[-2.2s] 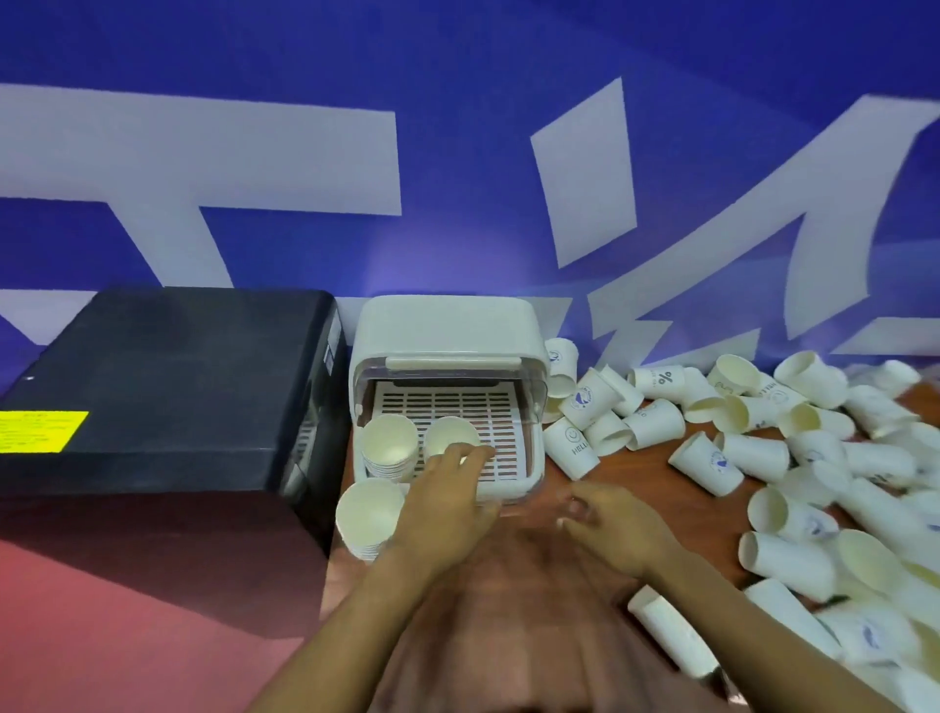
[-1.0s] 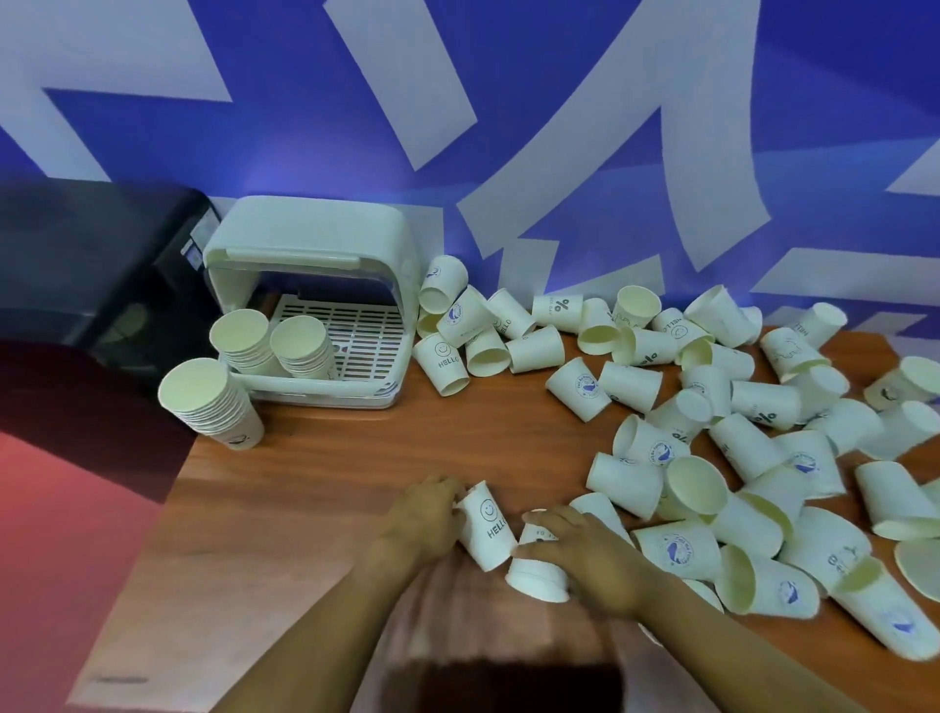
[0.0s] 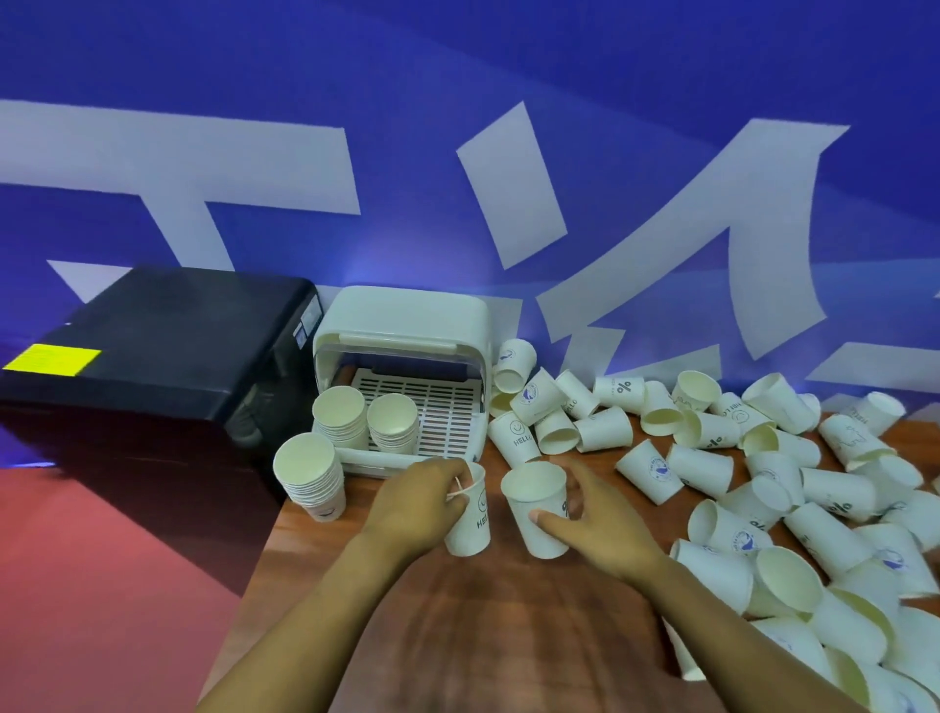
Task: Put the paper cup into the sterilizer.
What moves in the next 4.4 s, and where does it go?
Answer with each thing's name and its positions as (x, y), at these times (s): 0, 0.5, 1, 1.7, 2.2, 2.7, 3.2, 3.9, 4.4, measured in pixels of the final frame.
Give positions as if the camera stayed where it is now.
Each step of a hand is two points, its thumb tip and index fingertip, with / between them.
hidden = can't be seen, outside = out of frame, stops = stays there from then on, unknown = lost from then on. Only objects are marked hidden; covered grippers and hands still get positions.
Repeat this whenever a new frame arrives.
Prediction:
white HELLO smiley paper cup: (467, 509) (339, 405) (311, 363) (326, 395) (330, 393) hidden hidden hidden hidden
white paper cup with percent sign: (538, 507) (426, 417) (399, 392) (390, 412) (390, 412) hidden hidden hidden hidden
white HELLO smiley paper cup: (514, 440) (514, 440) (514, 440) (514, 440) (514, 440) (525, 442) (525, 447) (530, 452) (468, 456)
white paper cup with blue logo: (538, 397) (538, 397) (538, 397) (538, 397) (538, 397) (538, 397) (541, 398) (580, 423) (537, 454)
left hand: (467, 488)/(468, 482) (333, 392)/(336, 388) (311, 379)/(313, 377) (326, 415)/(343, 394) (454, 426)/(465, 410) (535, 440)/(532, 408) (528, 440)/(528, 410) (524, 435)/(525, 428) (454, 439)/(466, 431)
right hand: (531, 515)/(543, 461) (415, 435)/(439, 374) (375, 412)/(408, 364) (389, 441)/(412, 401) (499, 451)/(505, 438) (562, 401)/(563, 376) (568, 406)/(564, 400) (599, 413)/(594, 407) (550, 433)/(541, 432)

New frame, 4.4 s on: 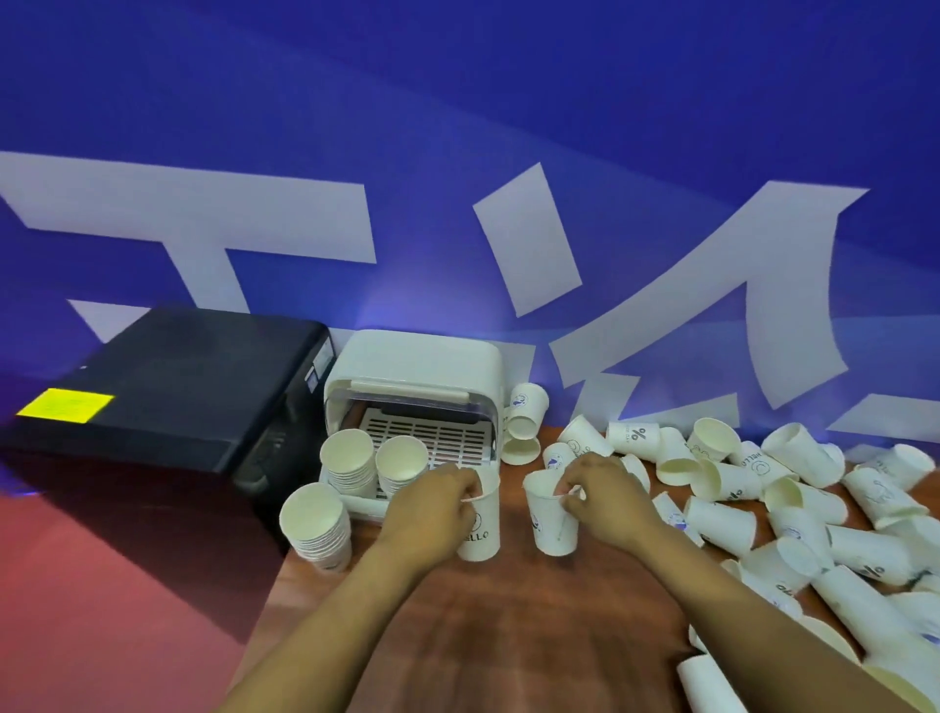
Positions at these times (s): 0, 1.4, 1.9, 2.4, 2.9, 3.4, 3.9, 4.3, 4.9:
white HELLO smiley paper cup: (479, 515) (323, 421) (330, 432) (337, 444) hidden hidden hidden hidden hidden
white paper cup with blue logo: (551, 512) (395, 437) (394, 453) (394, 453) hidden hidden hidden hidden hidden
white paper cup with blue logo: (558, 459) (558, 459) (558, 459) (558, 459) (558, 459) (576, 466) (570, 480) (580, 496) (456, 468)
white HELLO smiley paper cup: (634, 473) (634, 473) (634, 473) (634, 473) (634, 473) (634, 473) (616, 469) (628, 475) (529, 486)
left hand: (465, 498)/(478, 489) (319, 424)/(340, 416) (346, 440)/(363, 428) (448, 466)/(460, 460) (528, 482)/(548, 471) (552, 476)/(584, 445) (558, 491)/(578, 463) (589, 520)/(567, 473) (468, 484)/(452, 432)
right hand: (564, 491)/(554, 489) (403, 448)/(404, 445) (421, 458)/(414, 453) (520, 485)/(511, 490) (626, 493)/(612, 503) (653, 467)/(648, 466) (642, 464)/(641, 469) (646, 462)/(641, 463) (539, 461)/(533, 460)

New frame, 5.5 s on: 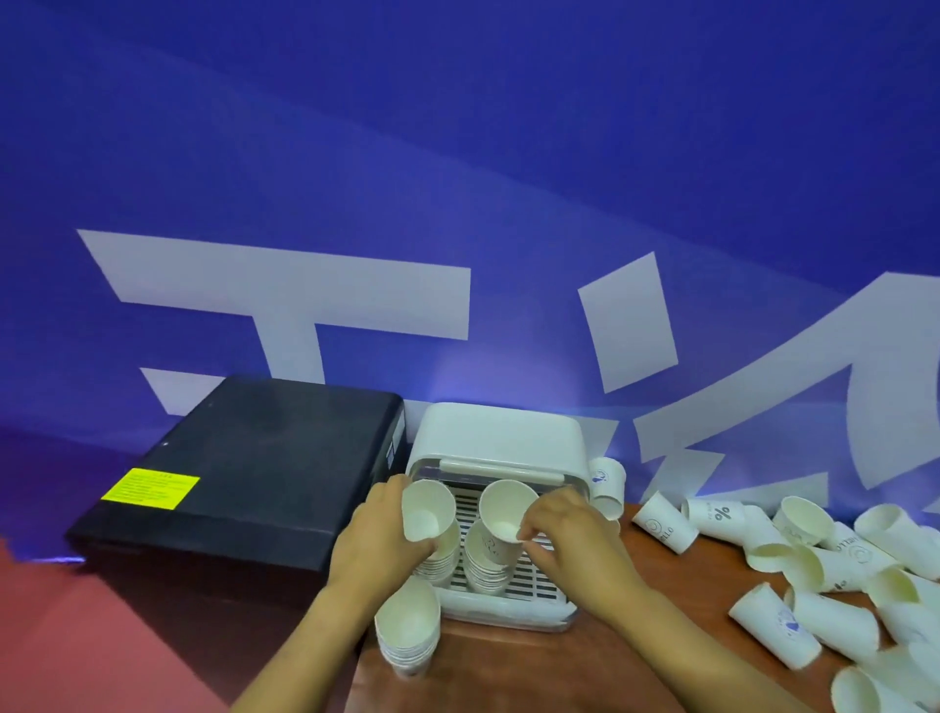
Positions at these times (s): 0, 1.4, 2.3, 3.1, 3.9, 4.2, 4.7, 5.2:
white paper cup with blue logo: (429, 516) (453, 539) hidden hidden hidden hidden hidden hidden
white HELLO smiley paper cup: (504, 519) (508, 547) hidden hidden hidden hidden hidden hidden
white paper cup with blue logo: (607, 487) (607, 487) (611, 476) (640, 496) (649, 579) (574, 571) (430, 526) (437, 518)
white HELLO smiley paper cup: (665, 522) (665, 522) (662, 516) (666, 540) (700, 574) (644, 586) (520, 528) (500, 520)
left hand: (441, 535)/(419, 490) (623, 579)/(621, 547) (633, 503)/(619, 467) (656, 506)/(630, 467) (663, 589)/(627, 560) (596, 577)/(551, 576) (444, 541)/(419, 486) (452, 534)/(431, 478)
right hand: (524, 548)/(520, 542) (678, 591)/(667, 586) (679, 525)/(674, 492) (663, 545)/(668, 511) (720, 583)/(721, 575) (656, 586)/(671, 574) (528, 544)/(541, 528) (501, 540)/(519, 529)

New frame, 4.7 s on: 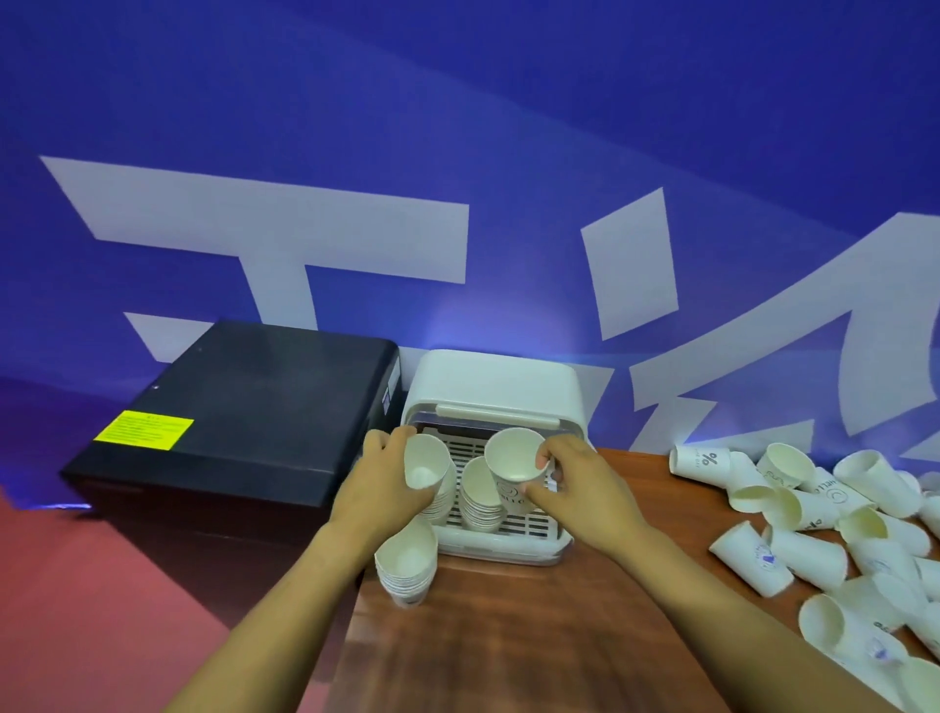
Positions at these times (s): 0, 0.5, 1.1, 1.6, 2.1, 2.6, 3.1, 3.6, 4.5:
white paper cup with blue logo: (427, 466) (434, 458) (441, 466) (447, 472) hidden hidden hidden hidden hidden
white HELLO smiley paper cup: (515, 468) (496, 461) (489, 480) (489, 480) hidden hidden hidden hidden hidden
white paper cup with black print: (593, 460) (593, 460) (593, 460) (593, 460) (593, 460) (593, 457) (614, 477) (655, 534) (621, 561)
white paper cup with blue logo: (752, 557) (752, 557) (752, 557) (752, 557) (757, 543) (729, 535) (721, 531) (743, 550) (708, 572)
left hand: (441, 479)/(416, 428) (449, 474)/(428, 422) (475, 487)/(460, 432) (642, 547)/(651, 494) (619, 519)/(637, 491) (599, 475)/(606, 454) (609, 454)/(609, 452) (642, 500)/(633, 503) (599, 529)/(596, 525)
right hand: (524, 482)/(537, 467) (497, 479)/(515, 469) (543, 498)/(538, 476) (682, 541)/(678, 527) (751, 547)/(746, 511) (721, 543)/(720, 505) (716, 532)/(718, 504) (736, 554)/(739, 517) (702, 584)/(696, 525)

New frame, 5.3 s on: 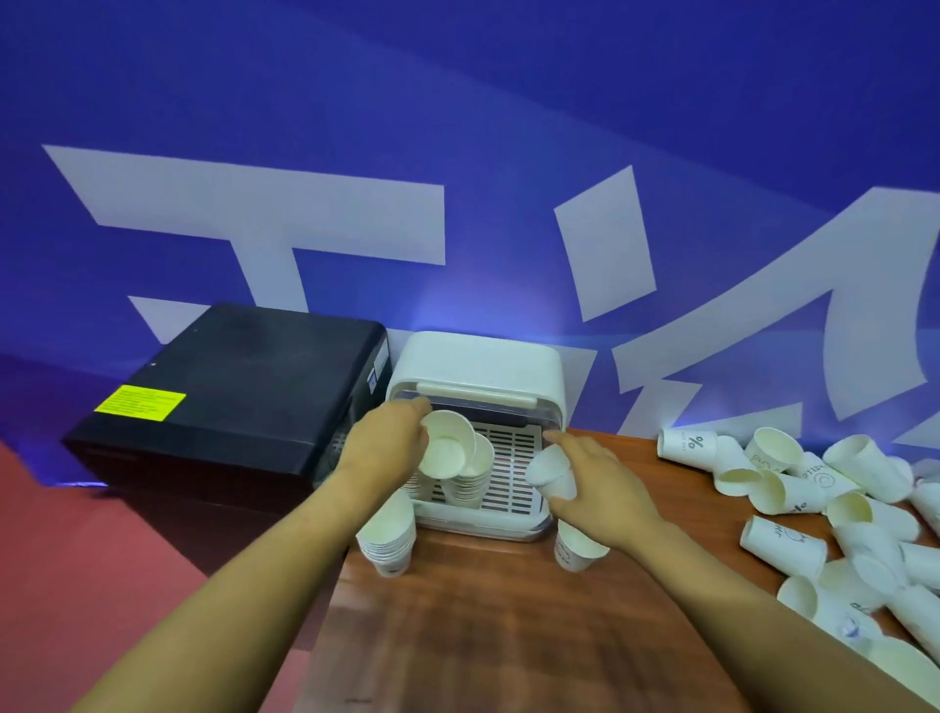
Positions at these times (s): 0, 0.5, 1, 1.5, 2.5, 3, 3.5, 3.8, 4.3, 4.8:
white paper cup with black print: (445, 444) (405, 424) (414, 438) (412, 442) (417, 446) hidden hidden hidden hidden hidden
white paper cup with blue logo: (552, 472) (486, 427) (471, 438) (466, 455) (466, 455) hidden hidden hidden hidden hidden
stack of white paper cups: (419, 478) (419, 478) (419, 478) (419, 478) (419, 478) (418, 458) (426, 451) (450, 424) stops
stack of white paper cups: (468, 473) (468, 473) (468, 473) (468, 473) (468, 473) (468, 473) (472, 462) (499, 435) (502, 433) (506, 430)
left hand: (417, 417)/(423, 415) (370, 406)/(378, 399) (387, 424)/(397, 412) (394, 437)/(398, 412) (547, 536)/(548, 496) (420, 475)/(402, 408) (439, 462)/(424, 417) (474, 435)/(448, 409) (446, 421)/(462, 421) (481, 462)/(447, 427)
right hand: (545, 493)/(546, 425) (469, 445)/(496, 387) (453, 451)/(486, 398) (472, 493)/(485, 435) (624, 569)/(617, 531) (504, 504)/(508, 453) (464, 488)/(479, 442) (482, 456)/(502, 427) (493, 421)/(503, 414) (504, 478)/(519, 451)

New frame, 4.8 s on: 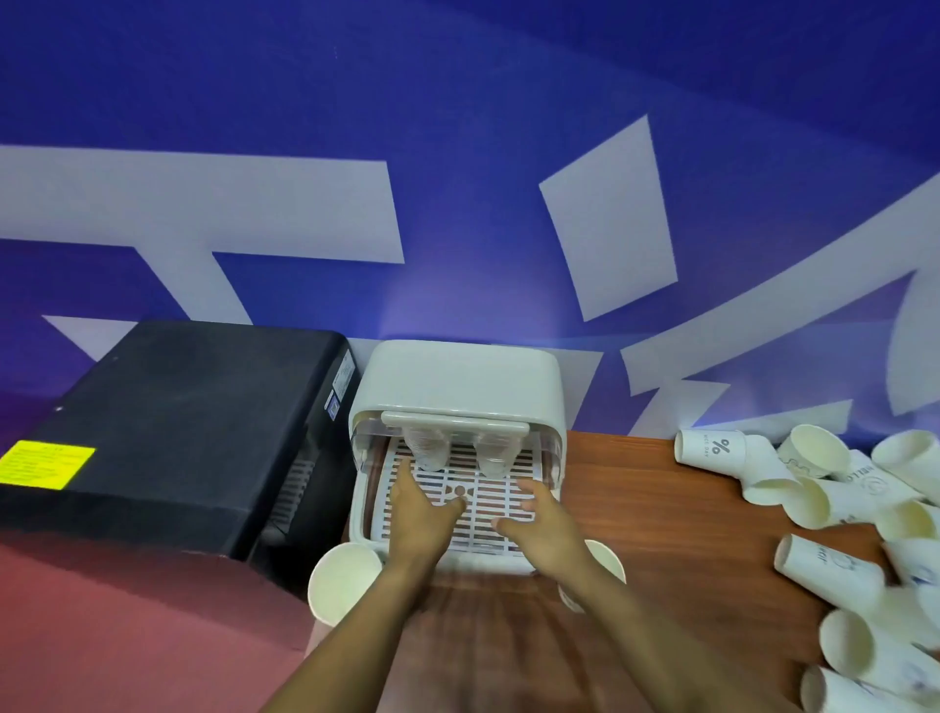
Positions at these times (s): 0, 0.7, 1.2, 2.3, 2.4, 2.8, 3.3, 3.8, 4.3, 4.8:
white paper cup: (595, 573) (601, 586) (589, 569) (489, 592) (459, 560) (408, 491) (411, 493) (408, 500) (392, 506) (392, 506)
white paper cup with percent sign: outside outside outside (598, 629) (564, 595) (471, 510) (458, 504) (446, 517) stops
left hand: (466, 500)/(425, 456) (625, 625)/(603, 549) (614, 617)/(610, 538) (508, 623)/(494, 537) (476, 595)/(468, 511) (424, 508)/(406, 447) (420, 518)/(413, 458) (422, 520)/(414, 456) (476, 595)/(480, 525) (688, 706)/(678, 614)
right hand: (494, 520)/(513, 480) (733, 681)/(735, 642) outside (599, 686)/(600, 596) (562, 654)/(571, 568) (465, 555)/(477, 479) (431, 522)/(452, 465) (424, 539)/(450, 470) (528, 628)/(540, 572) outside/(750, 658)

